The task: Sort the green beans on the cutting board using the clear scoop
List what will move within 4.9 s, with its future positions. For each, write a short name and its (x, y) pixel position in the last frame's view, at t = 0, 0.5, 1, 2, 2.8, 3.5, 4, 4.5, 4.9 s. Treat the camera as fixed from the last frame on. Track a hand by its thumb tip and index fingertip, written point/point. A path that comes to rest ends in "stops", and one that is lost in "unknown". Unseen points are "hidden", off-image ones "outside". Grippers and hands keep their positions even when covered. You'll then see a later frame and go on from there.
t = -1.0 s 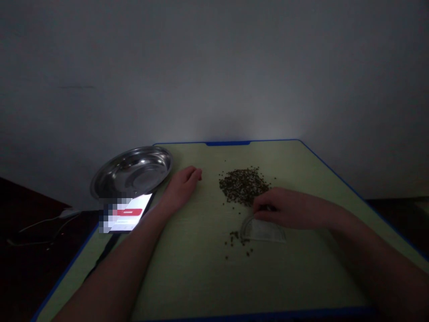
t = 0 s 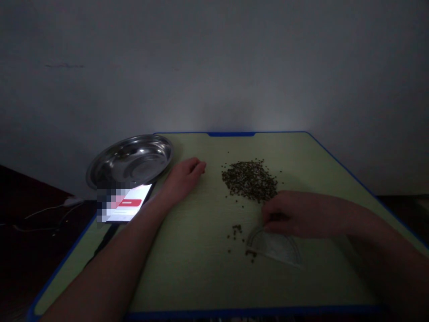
clear plastic protractor scoop: (274, 246) (270, 249) (266, 245) (251, 256) (247, 290) (230, 272) (242, 269) (259, 223) (254, 224)
right hand: (269, 227)/(274, 234) (266, 229)/(272, 236) (261, 227)/(267, 234) (247, 237)/(250, 243) (241, 274)/(248, 277) (225, 254)/(232, 261) (237, 252)/(247, 259) (252, 208)/(268, 216) (250, 212)/(262, 219)

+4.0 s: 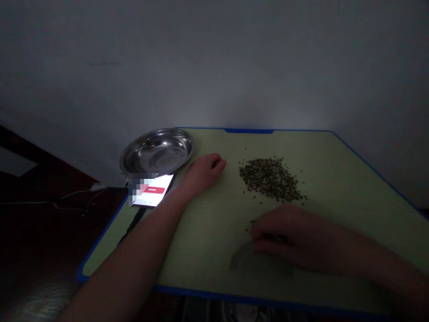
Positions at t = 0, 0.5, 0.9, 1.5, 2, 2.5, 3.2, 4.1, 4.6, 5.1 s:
clear plastic protractor scoop: (260, 259) (277, 218) (271, 219) (294, 246) (283, 234) (277, 250) (278, 280) (278, 279) (273, 263) (267, 238)
right hand: (255, 243)/(264, 251) (271, 203)/(286, 212) (267, 207)/(279, 215) (279, 228)/(289, 236) (273, 221)/(283, 229) (268, 233)/(276, 239) (269, 263)/(276, 267) (268, 264)/(277, 267) (263, 244)/(276, 252) (261, 220)/(276, 229)

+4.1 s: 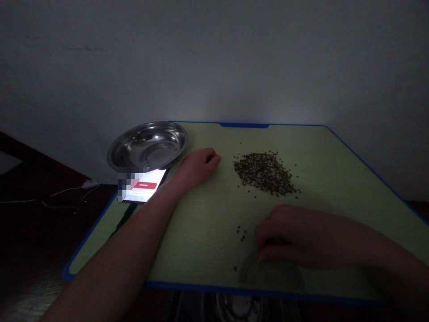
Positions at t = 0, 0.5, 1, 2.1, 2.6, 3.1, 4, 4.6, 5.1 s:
clear plastic protractor scoop: (271, 273) (266, 257) (261, 233) (269, 237) (265, 236) (270, 240) (275, 249) (271, 240) (273, 243)
right hand: (262, 258)/(270, 261) (257, 239)/(270, 246) (255, 214)/(270, 223) (261, 223)/(276, 231) (258, 222)/(275, 230) (262, 226)/(277, 234) (264, 233)/(281, 241) (263, 225)/(282, 232) (264, 231)/(280, 238)

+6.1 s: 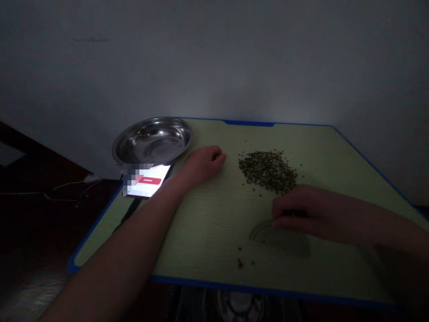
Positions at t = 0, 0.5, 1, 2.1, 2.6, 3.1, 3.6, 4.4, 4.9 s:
clear plastic protractor scoop: (280, 238) (271, 239) (288, 241) (275, 235) (266, 227) (254, 229) (285, 209) (266, 208) (256, 259)
right hand: (271, 226)/(285, 233) (266, 225)/(282, 233) (275, 227)/(291, 234) (268, 222)/(284, 228) (259, 215)/(275, 224) (250, 214)/(259, 223) (279, 196)/(294, 205) (266, 196)/(274, 209) (247, 246)/(253, 251)

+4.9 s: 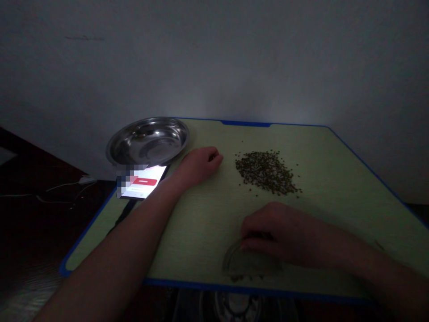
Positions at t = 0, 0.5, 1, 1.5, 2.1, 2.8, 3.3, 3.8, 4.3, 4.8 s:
clear plastic protractor scoop: (252, 260) (256, 253) (242, 230) (252, 197) (280, 161) (274, 156) (265, 167) (285, 148) (275, 134) (239, 139)
pile of green beans: (265, 172) (265, 172) (265, 172) (265, 172) (265, 172) (265, 172) (264, 169) (258, 177) stops
left hand: (221, 157)/(217, 166) (221, 158)/(217, 166) (221, 158)/(216, 166) (220, 158)/(216, 166) (218, 158)/(214, 167) (217, 158)/(214, 167) (216, 158)/(213, 167) (217, 158)/(213, 167) (216, 152)/(211, 163) (215, 149)/(210, 160)
right hand: (243, 247)/(250, 253) (251, 240)/(259, 247) (242, 215)/(245, 221) (253, 188)/(254, 195) (280, 153)/(283, 161) (270, 149)/(275, 160) (263, 154)/(267, 165) (289, 136)/(292, 147) (273, 130)/(275, 126) (234, 133)/(234, 128)

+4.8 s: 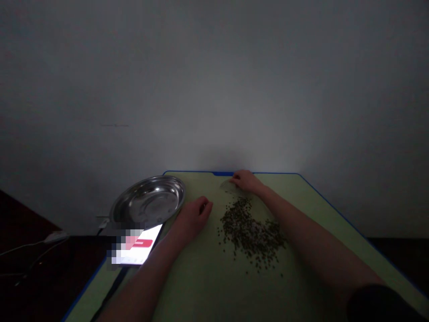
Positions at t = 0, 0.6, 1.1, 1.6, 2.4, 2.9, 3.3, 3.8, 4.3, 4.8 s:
clear plastic protractor scoop: (232, 188) (214, 218) (218, 258) (252, 248) (262, 267) (256, 273) (255, 304) outside outside (300, 255)
left hand: (212, 203)/(207, 214) (203, 197)/(207, 205) (206, 196)/(209, 205) (215, 201)/(215, 211) (218, 205)/(217, 215) stops
right hand: (227, 183)/(227, 178) (203, 208)/(206, 208) (211, 248)/(210, 245) (249, 236)/(249, 240) (256, 255)/(262, 261) (251, 265)/(256, 272) (249, 289)/(256, 296) outside outside (291, 248)/(298, 252)

